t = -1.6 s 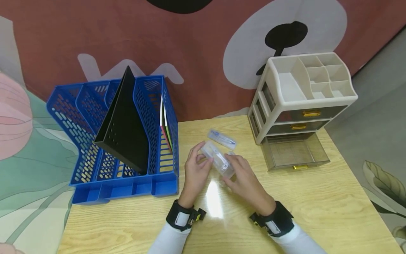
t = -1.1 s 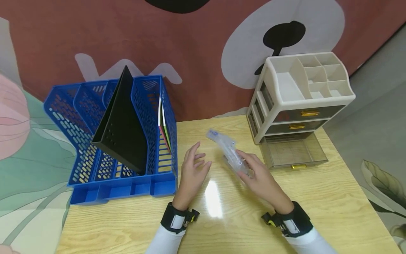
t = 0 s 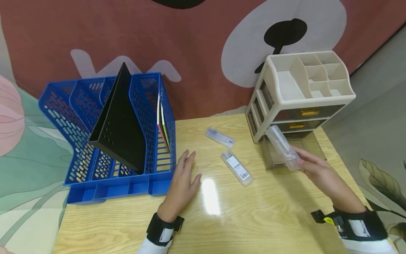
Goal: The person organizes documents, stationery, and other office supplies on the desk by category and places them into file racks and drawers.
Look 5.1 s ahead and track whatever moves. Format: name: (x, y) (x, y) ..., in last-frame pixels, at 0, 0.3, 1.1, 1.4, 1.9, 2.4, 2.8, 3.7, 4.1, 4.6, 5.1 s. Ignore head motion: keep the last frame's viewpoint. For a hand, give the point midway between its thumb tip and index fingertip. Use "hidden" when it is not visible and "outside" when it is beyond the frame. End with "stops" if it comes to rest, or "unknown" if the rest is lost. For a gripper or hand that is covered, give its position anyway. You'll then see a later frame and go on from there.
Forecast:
clear plastic compass case: (284, 147) (295, 148) (302, 149) (297, 146) (285, 146) (279, 148) (275, 149) (273, 149) stops
left hand: (199, 163) (198, 165) (201, 171) (202, 171) (201, 174) (202, 178) (203, 180) (201, 179) (200, 178) (202, 174) (207, 169)
right hand: (293, 152) (307, 151) (313, 147) (308, 145) (286, 144) (280, 151) (278, 155) (276, 155) (269, 154) (249, 156) (237, 166)

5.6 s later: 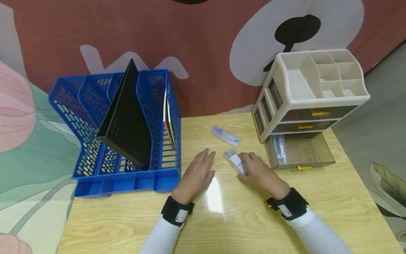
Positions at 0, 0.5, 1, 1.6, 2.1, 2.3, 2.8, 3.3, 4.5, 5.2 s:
clear compass case with white and red label: (238, 164) (234, 162) (228, 164) (218, 163) (221, 160) (222, 156) (238, 150) (271, 148) (304, 148) (294, 149)
left hand: (216, 162) (215, 152) (218, 146) (214, 147) (215, 147) (216, 146) (217, 148) (208, 154) (212, 178) unknown
right hand: (240, 165) (236, 163) (234, 162) (225, 165) (227, 167) (232, 163) (249, 157) (279, 154) (309, 151) (295, 148)

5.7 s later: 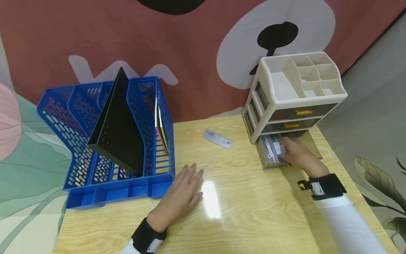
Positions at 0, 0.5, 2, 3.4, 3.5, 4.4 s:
small clear case with blue compass: (218, 139) (218, 139) (218, 140) (220, 152) (221, 154) (247, 158)
left hand: (204, 182) (201, 180) (204, 164) (207, 160) stops
right hand: (281, 147) (281, 148) (230, 144) (231, 156) (232, 156) (254, 162)

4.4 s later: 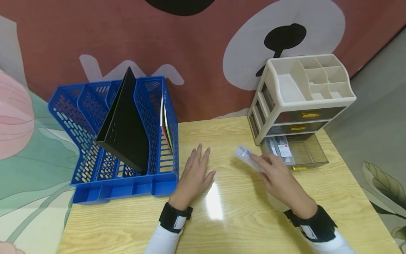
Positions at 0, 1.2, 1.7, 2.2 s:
small clear case with blue compass: (251, 159) (296, 149) (301, 148) hidden
right hand: (258, 164) (306, 156) (312, 153) unknown

